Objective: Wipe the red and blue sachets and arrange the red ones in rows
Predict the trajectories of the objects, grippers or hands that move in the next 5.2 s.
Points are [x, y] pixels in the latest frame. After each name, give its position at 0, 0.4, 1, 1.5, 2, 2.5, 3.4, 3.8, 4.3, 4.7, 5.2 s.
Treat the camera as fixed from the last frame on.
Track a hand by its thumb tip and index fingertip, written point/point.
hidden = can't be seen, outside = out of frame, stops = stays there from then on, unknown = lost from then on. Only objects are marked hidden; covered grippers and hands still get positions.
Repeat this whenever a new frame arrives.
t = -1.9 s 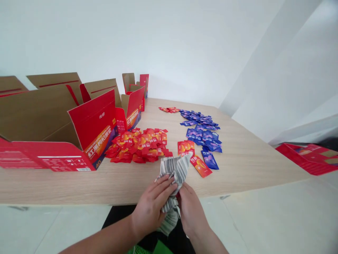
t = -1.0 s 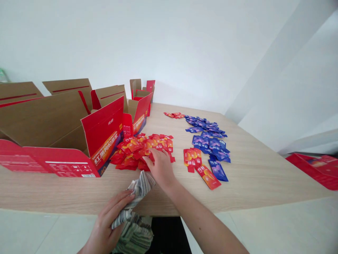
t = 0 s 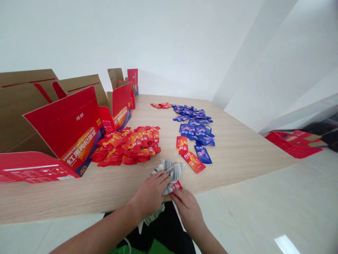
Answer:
striped grey and white cloth: [164, 183] [152, 197] [152, 194] [121, 201] [124, 198] [142, 197] [161, 206] [156, 211] [150, 194] [125, 199] [122, 201]
red sachet: [176, 187] [184, 194] [182, 171] [116, 158] hidden hidden hidden hidden hidden hidden hidden
red sachet: [193, 162] [193, 162] [193, 162] [193, 162] [196, 163] [174, 180] [181, 169] [163, 173] [176, 199] [171, 197] [123, 138]
left hand: [161, 195]/[174, 182] [146, 186]/[156, 171] [135, 210]/[153, 189] [112, 192]/[125, 173] [114, 191]/[124, 174] [132, 191]/[143, 173] [146, 206]/[161, 185] [153, 186]/[162, 176] [139, 189]/[142, 178] [122, 186]/[131, 176] [116, 187]/[124, 179]
right hand: [176, 199]/[166, 194] [201, 193]/[194, 186] [208, 173]/[202, 167] [118, 150]/[118, 147] [172, 155]/[172, 152] [176, 194]/[167, 180] [191, 173]/[190, 163] [188, 181]/[174, 174] [170, 183]/[163, 177] [163, 192]/[156, 190] [120, 142]/[123, 131]

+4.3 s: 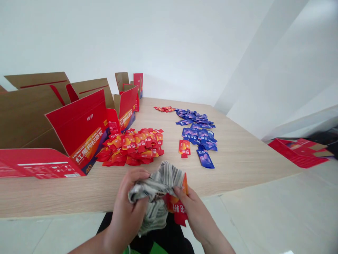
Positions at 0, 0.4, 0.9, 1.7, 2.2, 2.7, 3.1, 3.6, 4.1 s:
striped grey and white cloth: [155, 194] [129, 198] [126, 201] [127, 201] [180, 199] [172, 193] [140, 206] [128, 197] [130, 191]
red sachet: [178, 201] [174, 199] [128, 139] [133, 141] stops
red sachet: [184, 148] [184, 148] [184, 148] [183, 154] [183, 195] [196, 186] [197, 184] [148, 150] [151, 150]
left hand: [144, 189]/[148, 178] [127, 185]/[136, 177] [120, 186]/[128, 179] [121, 184]/[126, 178] [175, 198]/[189, 191] [166, 184]/[181, 175] [139, 193]/[157, 178] [118, 195]/[133, 179] [118, 195]/[133, 179]
right hand: [174, 185]/[166, 179] [167, 192]/[159, 191] [125, 143]/[128, 133] [179, 166]/[180, 156] [183, 203]/[180, 196] [201, 187]/[194, 185] [213, 188]/[201, 185] [143, 149]/[142, 144] [148, 149]/[149, 141]

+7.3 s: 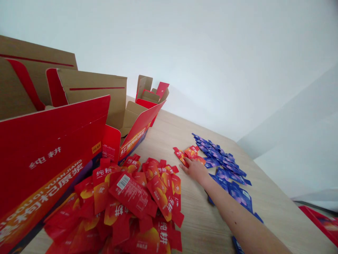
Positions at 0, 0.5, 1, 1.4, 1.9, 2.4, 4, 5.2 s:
small bunch of red sachets: [189, 156] [192, 171] [205, 215] [215, 230] stops
red sachet: hidden hidden hidden [208, 253] hidden hidden [155, 216] outside
right hand: [180, 164]/[184, 157] [179, 172]/[182, 163] [182, 219]/[188, 201] outside unknown

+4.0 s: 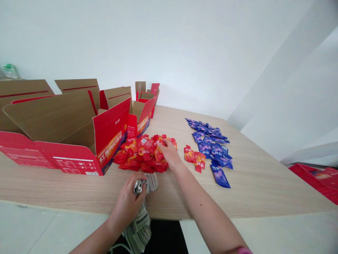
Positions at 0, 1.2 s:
red sachet: [161, 146] [177, 180]
left hand: [143, 184]/[146, 181] [137, 190]/[138, 182]
right hand: [158, 141]/[160, 139] [174, 175]/[176, 176]

